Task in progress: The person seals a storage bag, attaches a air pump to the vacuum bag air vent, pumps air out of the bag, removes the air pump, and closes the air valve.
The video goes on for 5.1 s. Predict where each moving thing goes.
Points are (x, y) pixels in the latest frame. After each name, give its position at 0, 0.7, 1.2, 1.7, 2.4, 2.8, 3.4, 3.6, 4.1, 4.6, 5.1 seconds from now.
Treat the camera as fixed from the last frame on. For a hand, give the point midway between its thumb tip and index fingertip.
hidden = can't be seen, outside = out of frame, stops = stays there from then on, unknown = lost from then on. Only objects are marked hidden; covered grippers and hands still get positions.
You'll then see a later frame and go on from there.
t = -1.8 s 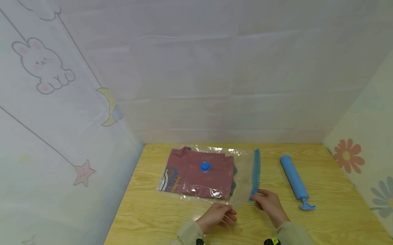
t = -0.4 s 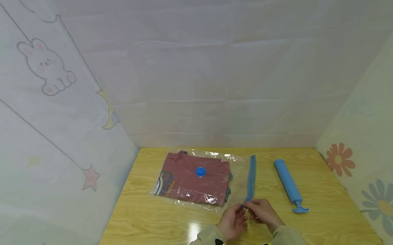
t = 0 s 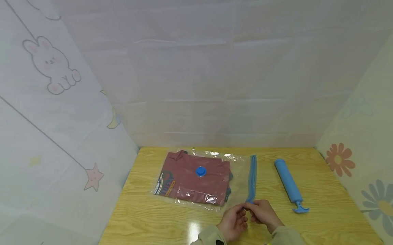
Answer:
right hand: (250, 209) (252, 208) (254, 207) (257, 206) (258, 204) (256, 205) (256, 204) (256, 204) (259, 196) (258, 188) (257, 181)

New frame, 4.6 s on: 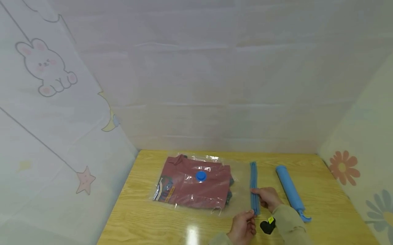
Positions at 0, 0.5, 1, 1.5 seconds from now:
right hand: (261, 193) (259, 186) (259, 182) (259, 176)

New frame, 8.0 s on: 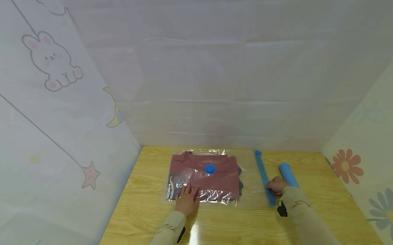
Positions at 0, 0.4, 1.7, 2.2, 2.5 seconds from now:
left hand: (202, 194) (202, 195) (202, 193) (206, 182) (208, 171)
right hand: (274, 188) (274, 189) (257, 192) stops

